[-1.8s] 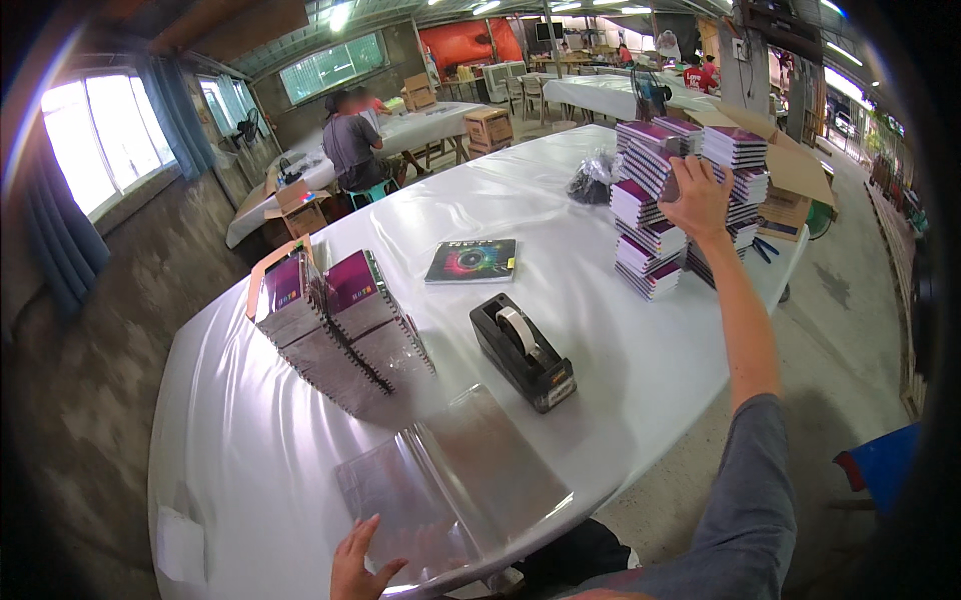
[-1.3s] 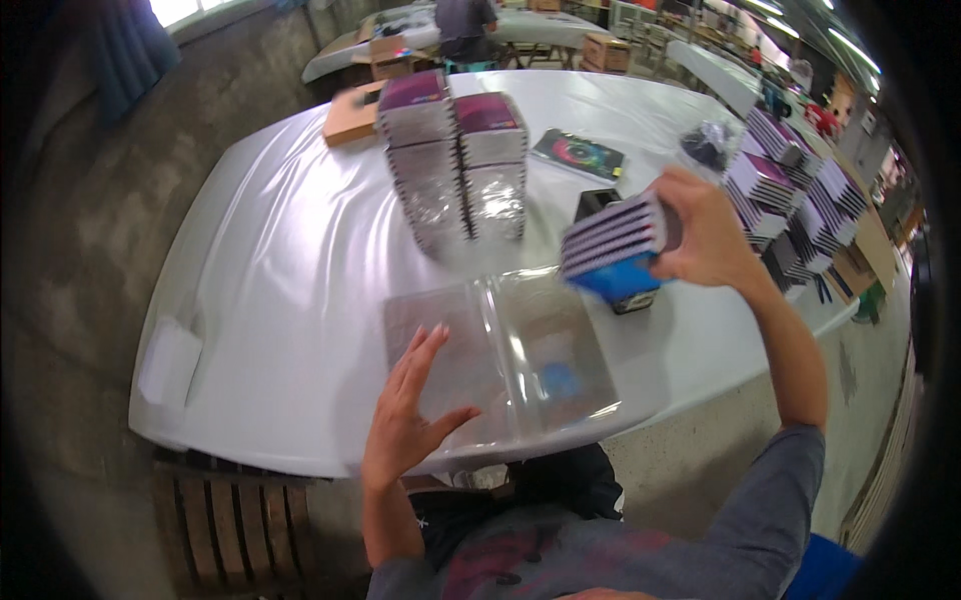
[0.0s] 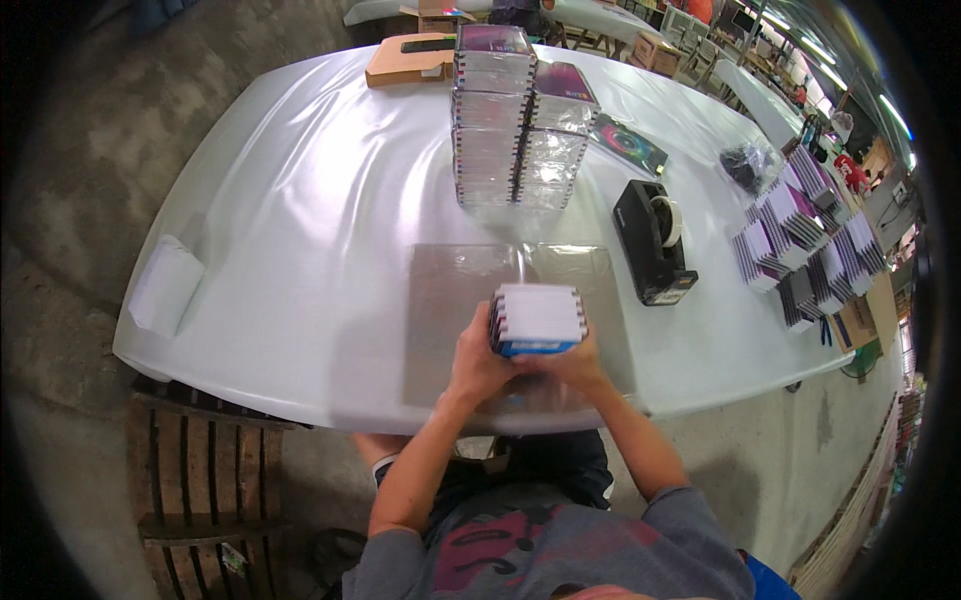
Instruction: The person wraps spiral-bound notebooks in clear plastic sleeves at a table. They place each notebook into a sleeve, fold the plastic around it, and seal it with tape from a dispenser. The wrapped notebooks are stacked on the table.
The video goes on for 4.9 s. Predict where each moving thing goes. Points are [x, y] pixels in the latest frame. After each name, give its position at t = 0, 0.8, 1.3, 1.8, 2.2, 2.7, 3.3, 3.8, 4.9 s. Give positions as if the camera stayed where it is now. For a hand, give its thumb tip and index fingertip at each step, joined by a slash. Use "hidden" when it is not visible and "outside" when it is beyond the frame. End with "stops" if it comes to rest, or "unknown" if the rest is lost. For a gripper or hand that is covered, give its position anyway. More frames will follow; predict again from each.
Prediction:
stack of spiral notebooks with blue cover: [538, 319] [534, 306] [532, 303] [531, 305] [518, 307] [517, 306] [514, 294] [515, 307] [523, 310]
left hand: [539, 351]/[505, 301] [478, 337]/[436, 307] [479, 336]/[442, 304] [456, 343]/[450, 289] [451, 349]/[438, 282] [507, 344]/[488, 265] [541, 353]/[495, 256] [513, 332]/[510, 270] [508, 342]/[510, 299]
right hand: [517, 357]/[538, 302] [523, 299]/[525, 296] [521, 299]/[525, 296] [520, 299]/[521, 296] [507, 300]/[509, 300] [503, 306]/[516, 306] [510, 297]/[546, 275] [512, 300]/[550, 267] [584, 353]/[631, 312]

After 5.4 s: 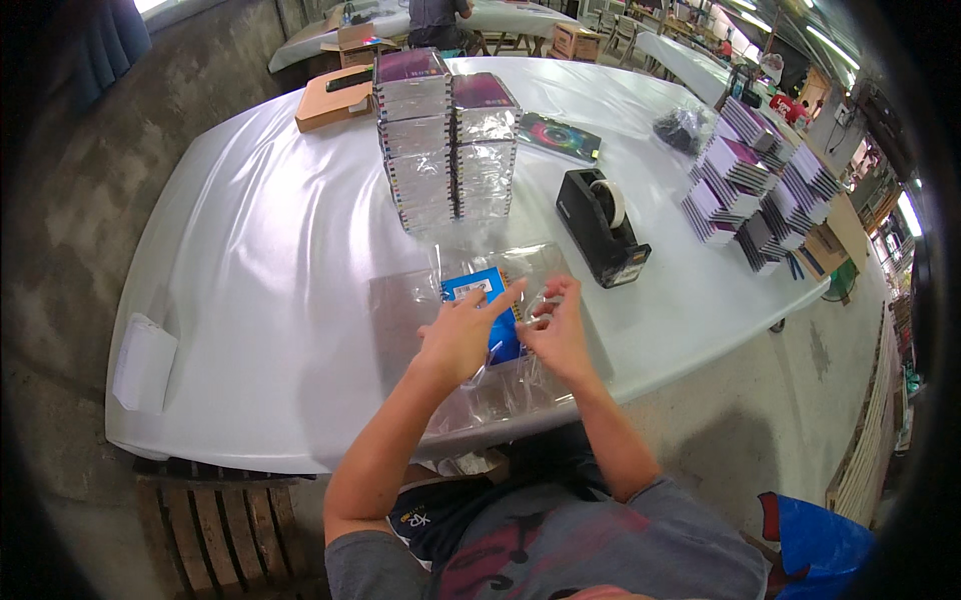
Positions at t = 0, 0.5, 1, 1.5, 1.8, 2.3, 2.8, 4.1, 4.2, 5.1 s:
left hand: [480, 351]/[516, 284] [481, 341]/[534, 276] [475, 348]/[497, 290] [481, 354]/[473, 302] [483, 357]/[475, 308] [490, 362]/[482, 307] [511, 376]/[497, 307] [476, 346]/[471, 300] stops
right hand: [517, 331]/[548, 277] [530, 352]/[559, 295] [546, 337]/[543, 273] [535, 320]/[518, 316] [549, 296]/[526, 296] [517, 313]/[506, 311] [505, 317]/[499, 315] [642, 229]/[655, 217] [645, 232]/[647, 242] [655, 279]/[660, 277]

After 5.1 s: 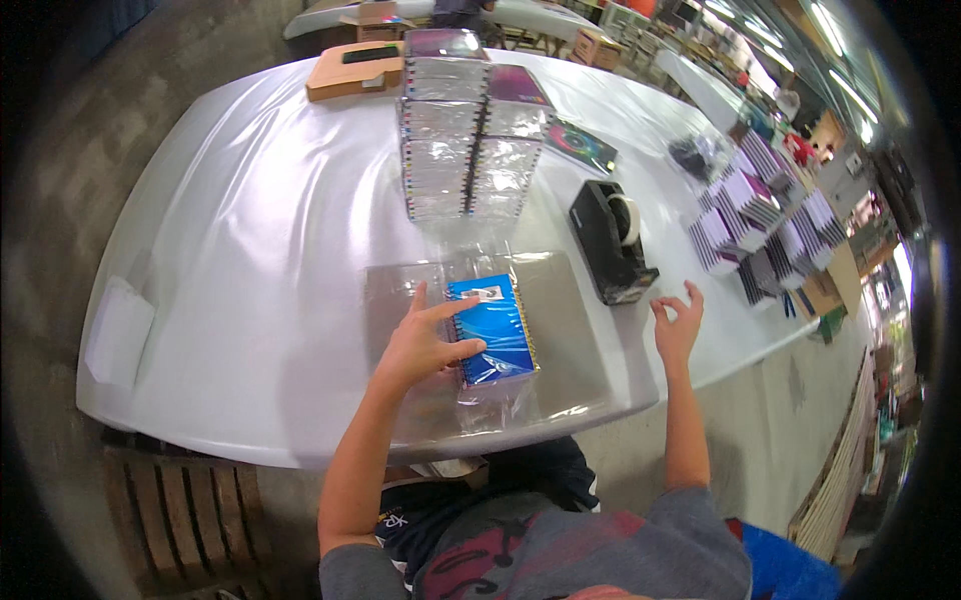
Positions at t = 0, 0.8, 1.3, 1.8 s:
left hand: [480, 351]/[472, 302] [475, 353]/[462, 295] [518, 389]/[412, 316] [476, 372]/[468, 340]
right hand: [656, 301]/[660, 299] [500, 317]/[506, 246] [483, 367]/[518, 271] [499, 367]/[517, 304]

